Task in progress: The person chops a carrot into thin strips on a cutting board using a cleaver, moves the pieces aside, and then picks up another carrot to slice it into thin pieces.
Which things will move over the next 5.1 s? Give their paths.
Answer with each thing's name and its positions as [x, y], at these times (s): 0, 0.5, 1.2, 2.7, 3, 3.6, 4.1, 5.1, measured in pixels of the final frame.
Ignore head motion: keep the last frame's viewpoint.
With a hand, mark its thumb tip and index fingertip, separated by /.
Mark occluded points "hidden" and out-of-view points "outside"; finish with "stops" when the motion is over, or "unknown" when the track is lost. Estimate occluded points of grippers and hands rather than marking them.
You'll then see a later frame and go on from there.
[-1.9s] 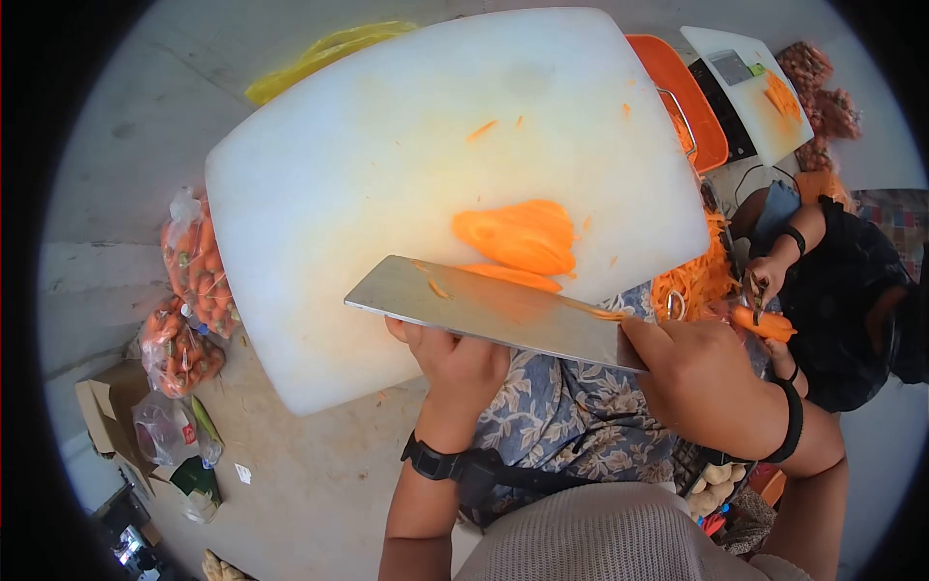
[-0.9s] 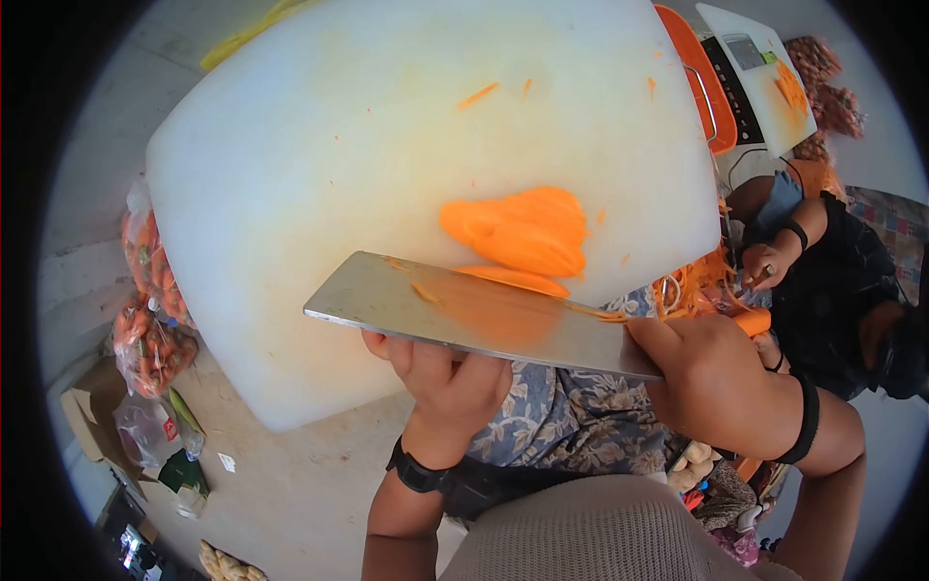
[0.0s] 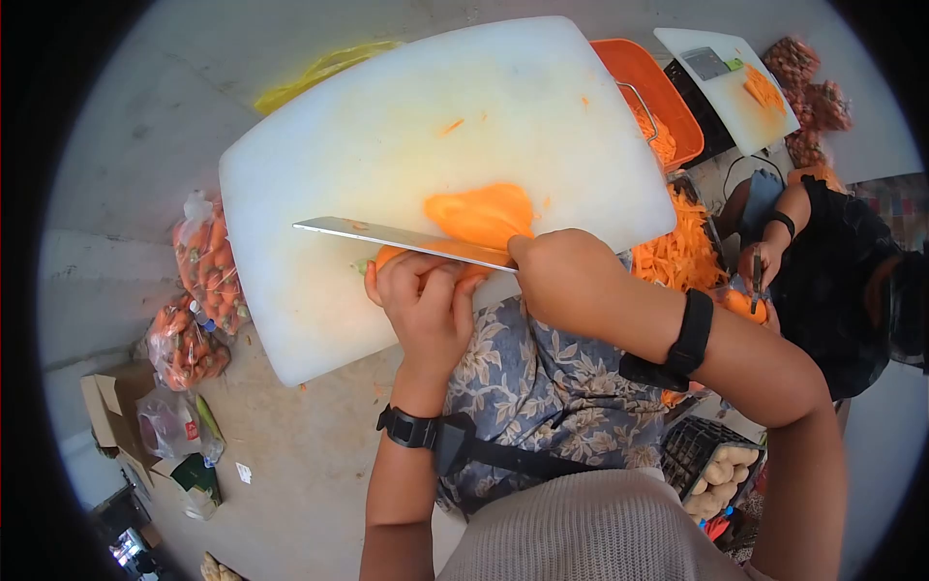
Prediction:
steel cleaver: [406, 241] [427, 262] [448, 278] [414, 226] [422, 253] [439, 274] [423, 263] [398, 228]
peeled carrot with green stem: [395, 260] [427, 248] [442, 240] [397, 251] [387, 262] [434, 242] [376, 266] [398, 277]
left hand: [472, 277]/[460, 268] [471, 283]/[459, 270] [461, 287]/[463, 263] [474, 269]/[460, 262] [477, 276]/[462, 266] [454, 289]/[447, 263] [453, 281]/[448, 254] [398, 287]/[374, 273]
right hand: [533, 284]/[533, 271] [583, 310]/[587, 300] [600, 317]/[597, 300] [519, 268]/[533, 261] [560, 302]/[568, 290] [586, 323]/[586, 304] [565, 307]/[563, 291] [501, 274]/[513, 268]

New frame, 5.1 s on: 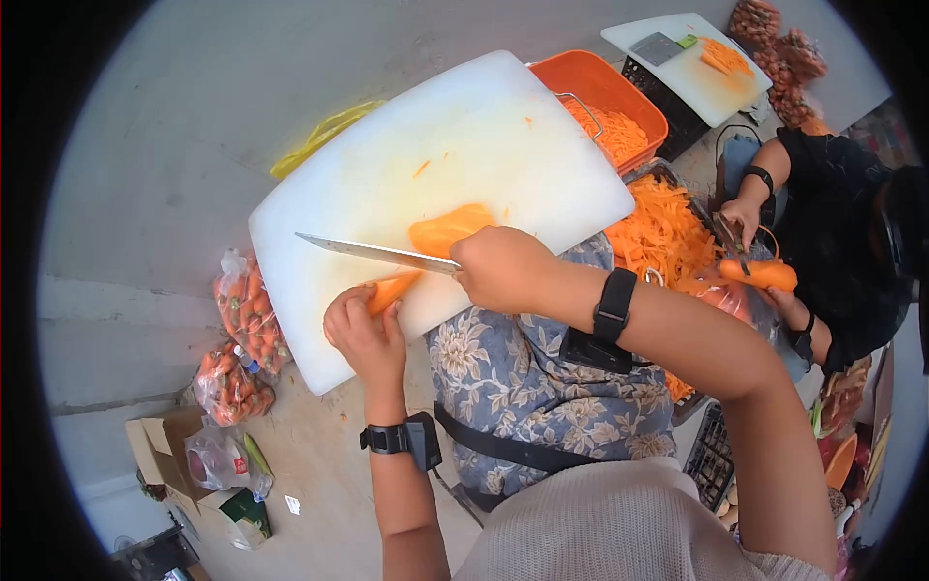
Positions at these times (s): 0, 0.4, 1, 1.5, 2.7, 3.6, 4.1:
steel cleaver: [380, 254] [464, 148] [501, 132] [501, 131] [500, 127] [500, 125] [487, 130]
peeled carrot with green stem: [386, 292] [363, 281] [342, 235] [349, 240] [335, 253] stops
stack of thin carrot slices: [450, 229] [450, 229] [450, 229] [450, 229] [471, 225] [462, 235] [440, 246]
left hand: [393, 303]/[371, 292] [362, 300]/[345, 279] [356, 258]/[335, 225] [368, 264]/[338, 230] [501, 232]/[469, 204] [465, 270]/[429, 241] [520, 312]/[520, 303]
right hand: [466, 278]/[478, 272] [538, 188]/[550, 184] [572, 178]/[577, 177] [568, 178]/[573, 177] [575, 181]/[574, 179] [571, 177]/[570, 176] [566, 184]/[564, 182]

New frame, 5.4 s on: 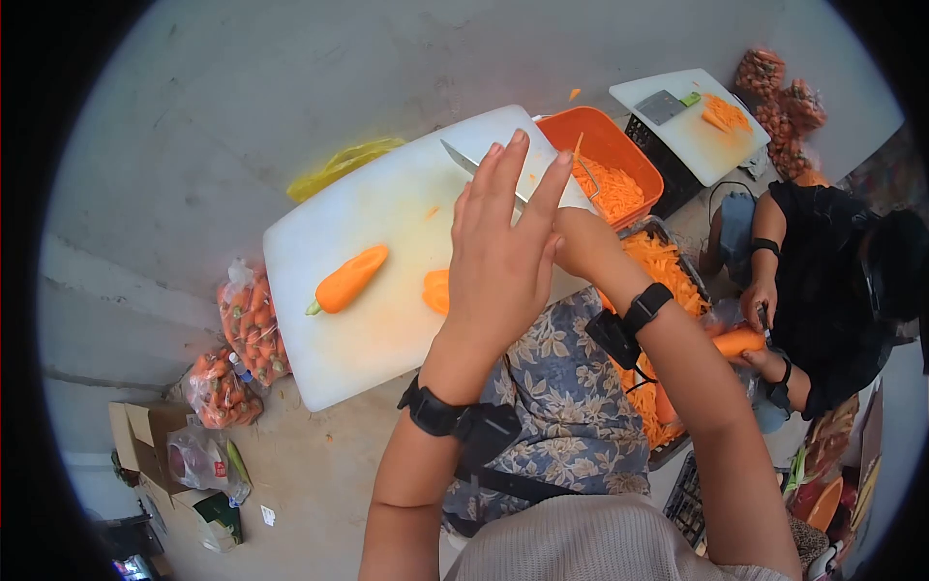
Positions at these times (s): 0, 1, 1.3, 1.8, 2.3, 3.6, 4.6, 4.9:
steel cleaver: [464, 160] [441, 272] [444, 287] [456, 308] [483, 319] [467, 322] [442, 321] [456, 328]
stack of thin carrot slices: [438, 290] [448, 291] [452, 302] [463, 284] [470, 287] [474, 288] [469, 282] [471, 292]
left hand: [554, 222]/[555, 152] [451, 324]/[455, 301] [448, 324]/[455, 298] [454, 341]/[459, 325] [456, 346]/[460, 329] [455, 346]/[459, 325] [456, 341]/[459, 321] [459, 352]/[460, 331]
right hand: [557, 230]/[554, 228] [533, 292]/[510, 271] [535, 293]/[504, 272] [556, 308]/[512, 279] [582, 308]/[529, 278] [566, 305]/[525, 276] [550, 301]/[507, 271] [568, 310]/[520, 274]

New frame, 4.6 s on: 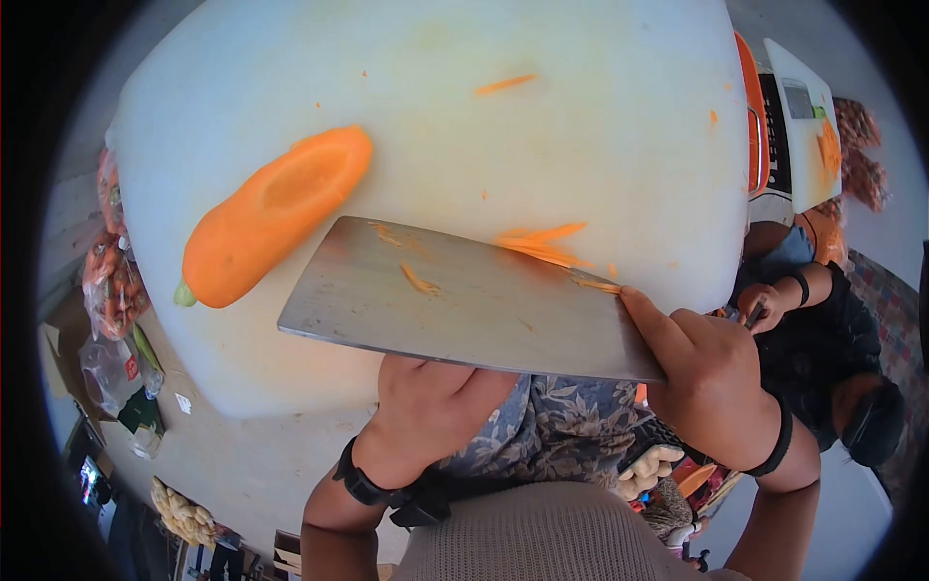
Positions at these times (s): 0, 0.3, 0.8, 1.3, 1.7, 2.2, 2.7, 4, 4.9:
steel cleaver: [464, 301] [494, 328] [469, 306] [529, 330] [503, 315] [499, 324] [523, 326] [472, 313] [515, 341]
left hand: [491, 359]/[515, 340] [488, 367]/[502, 340] [493, 360]/[520, 343] [493, 365]/[510, 341] [489, 366]/[512, 345] [493, 368]/[509, 341] [502, 369]/[511, 338] [491, 356]/[515, 335] [500, 376]/[508, 355]
right hand: [668, 362]/[636, 286] [690, 403]/[664, 322] [671, 368]/[640, 293] [709, 410]/[684, 333] [694, 385]/[663, 308] [693, 402]/[666, 324] [702, 402]/[673, 320] [675, 367]/[639, 294] [704, 400]/[677, 329]

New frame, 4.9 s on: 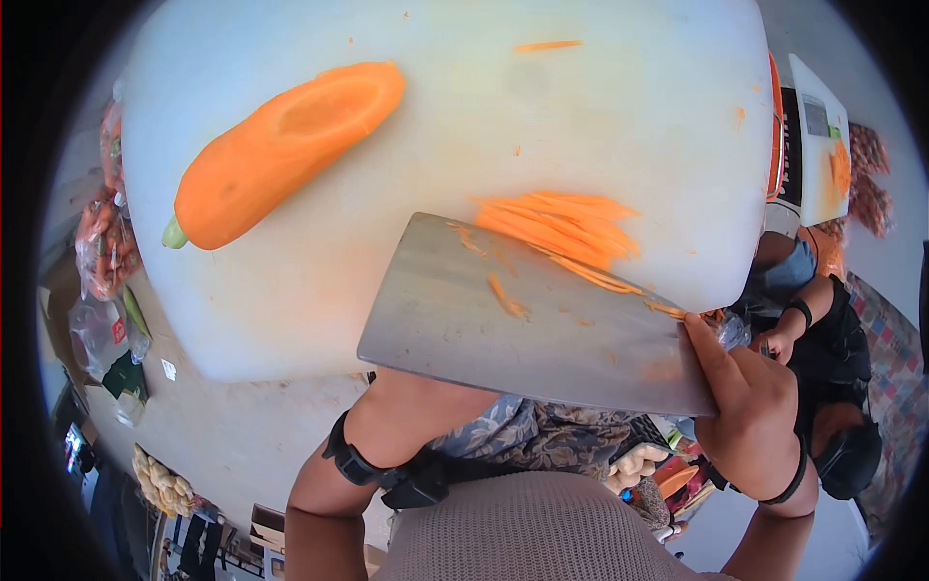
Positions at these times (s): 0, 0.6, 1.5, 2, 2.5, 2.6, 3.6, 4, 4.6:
steel cleaver: [525, 317] [469, 287] [513, 338] [460, 289] [497, 317] [486, 312] [517, 298] [497, 282] [491, 269]
left hand: [507, 353]/[518, 330] [513, 330]/[527, 309] [503, 325]/[494, 287] [510, 334]/[523, 314] [503, 351]/[515, 329] [507, 348]/[517, 326] [490, 324]/[517, 308] [488, 327]/[520, 310] [504, 317]/[527, 294]
right hand: [714, 394]/[696, 317] [688, 377]/[657, 290] [704, 386]/[687, 308] [677, 355]/[647, 273] [703, 381]/[680, 307] [694, 374]/[671, 297] [691, 384]/[684, 328] [683, 358]/[673, 312] [680, 373]/[669, 326]

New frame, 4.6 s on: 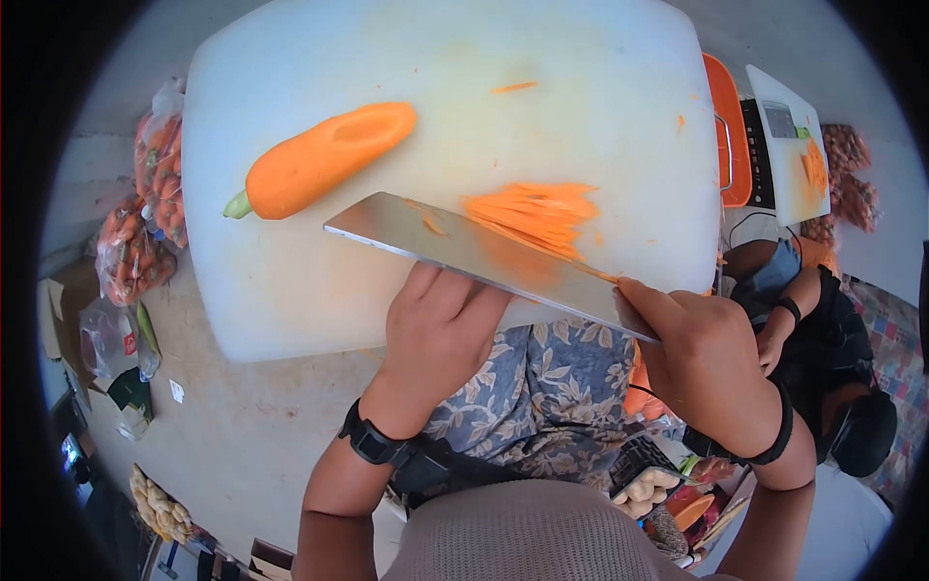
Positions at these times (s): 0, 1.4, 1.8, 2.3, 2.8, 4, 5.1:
steel cleaver: [479, 257] [499, 287] [495, 291] [453, 243] [479, 249] [447, 226] [465, 223]
stack of thin carrot slices: [533, 216] [538, 222] [536, 225] [530, 235] [535, 232] [536, 251] [526, 252]
right hand: [651, 337]/[630, 291] [659, 354]/[647, 298] [660, 344]/[638, 285] [612, 292]/[609, 280] [643, 320]/[637, 303] [600, 283]/[599, 276] [614, 299]/[611, 283]

